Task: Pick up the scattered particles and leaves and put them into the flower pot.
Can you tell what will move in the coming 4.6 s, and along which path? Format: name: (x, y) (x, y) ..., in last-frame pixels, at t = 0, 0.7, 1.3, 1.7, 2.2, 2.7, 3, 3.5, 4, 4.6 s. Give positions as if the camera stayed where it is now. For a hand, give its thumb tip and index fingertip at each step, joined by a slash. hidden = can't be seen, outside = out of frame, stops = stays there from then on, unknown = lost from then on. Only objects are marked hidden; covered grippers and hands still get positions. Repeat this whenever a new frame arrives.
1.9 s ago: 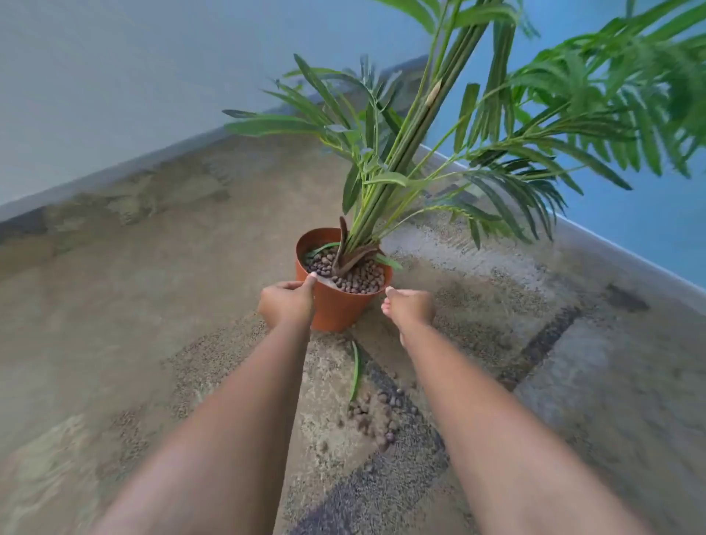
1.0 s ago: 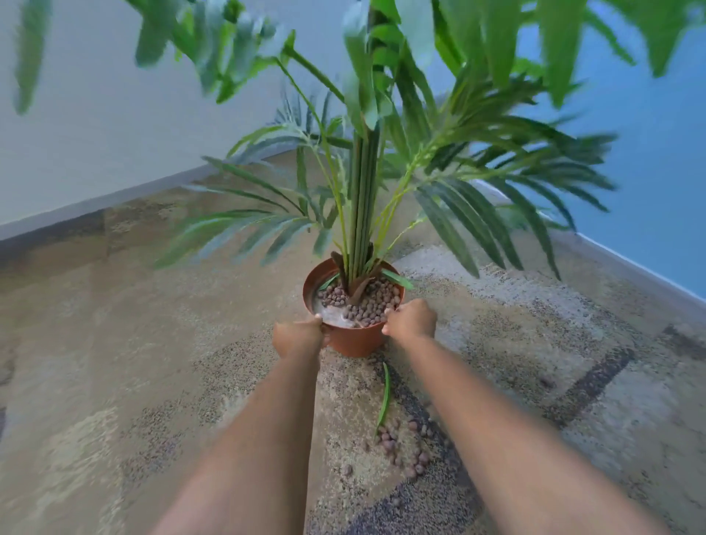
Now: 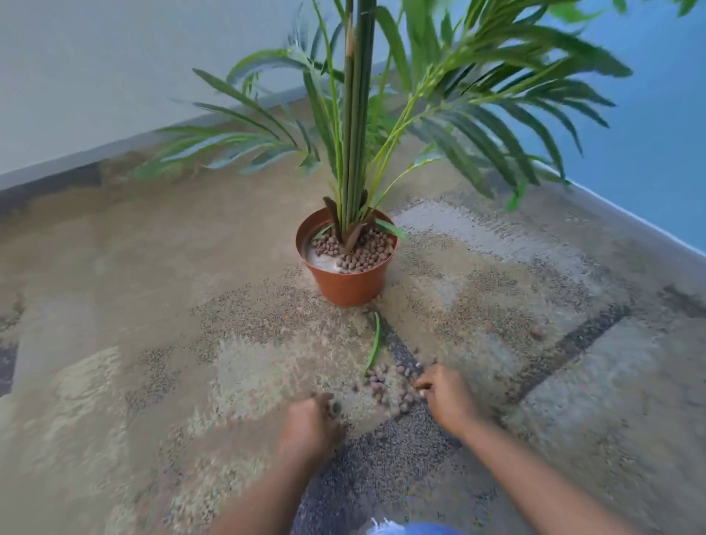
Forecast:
long narrow green leaf: (376, 341) (376, 341) (365, 344) (370, 347) (325, 279) (315, 222) (322, 240) stops
curved green leaf: hidden (451, 276) (451, 276) (451, 276) (451, 276) (451, 276) (451, 275) (450, 273) (455, 213) (326, 266)
left hand: (336, 418)/(332, 398) (362, 390)/(359, 384) (380, 393)/(383, 377) (381, 395)/(383, 387) (372, 293)/(376, 285) (329, 266)/(341, 252) (365, 322)/(366, 310) (360, 389)/(360, 390) (381, 401)/(379, 391) (376, 408)/(375, 405)
right hand: (426, 394)/(415, 388) (433, 360)/(424, 349) (401, 368)/(410, 370) (421, 362)/(415, 352) (427, 328)/(421, 328) (372, 246)/(369, 240) (419, 253)/(419, 243) (461, 295)/(462, 293) (456, 243)/(461, 234) (367, 255)/(360, 251)

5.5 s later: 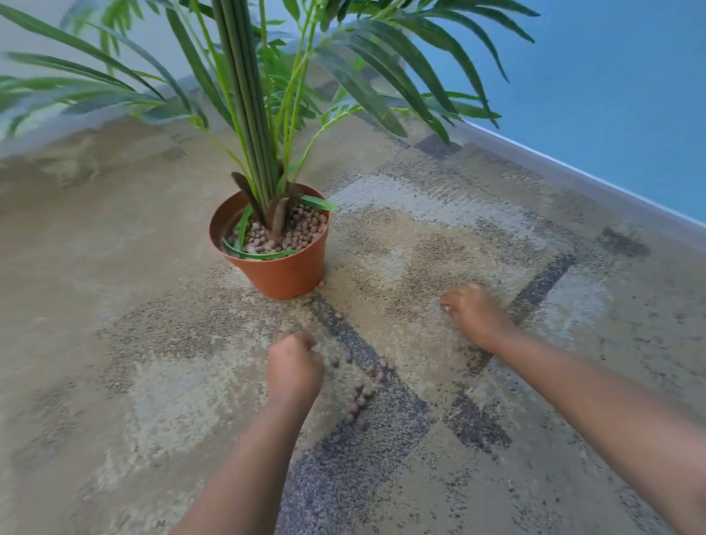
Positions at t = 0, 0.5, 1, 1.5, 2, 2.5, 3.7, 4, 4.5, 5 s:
bunch of brown clay pebbles: (366, 389) (366, 389) (366, 389) (366, 389) (366, 389) (358, 407) (301, 224) (297, 230) stops
left hand: (303, 354)/(314, 346) (294, 372)/(300, 352) (286, 313)/(294, 298) (299, 312)/(303, 315) (323, 357)/(328, 359) (343, 377)/(347, 353) (257, 252)/(266, 240) (354, 382)/(338, 345) (362, 413)/(379, 379) (352, 414)/(364, 398)
right hand: (448, 306)/(447, 306) (322, 301)/(318, 290) (321, 294)/(325, 295) (340, 324)/(335, 318) (392, 356)/(383, 353) (341, 426)/(350, 388) (311, 227)/(304, 214) (499, 306)/(506, 298) (435, 375)/(410, 351) (432, 376)/(421, 366)

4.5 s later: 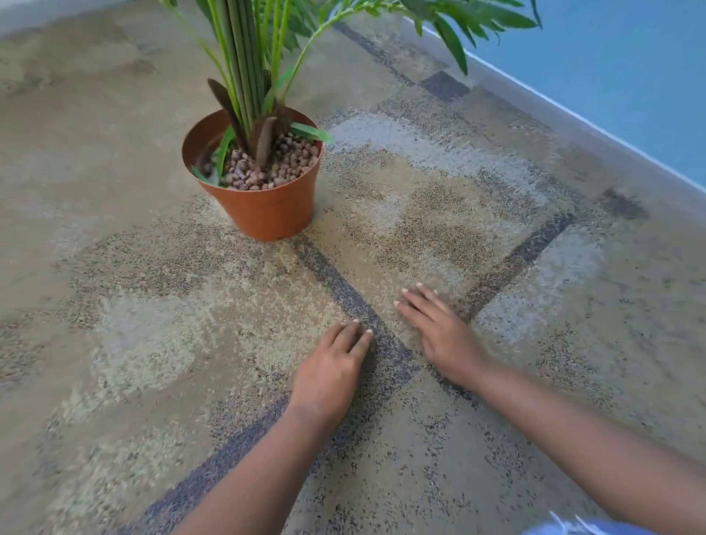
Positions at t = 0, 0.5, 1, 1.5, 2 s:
left hand: (347, 359)/(366, 327) (336, 360)/(349, 344) (294, 258)/(302, 254) (264, 229)/(268, 225) (305, 390)/(319, 364)
right hand: (423, 325)/(400, 301) (419, 327)/(410, 316) (304, 169)/(298, 161) (362, 307)/(349, 293) (387, 319)/(379, 313)

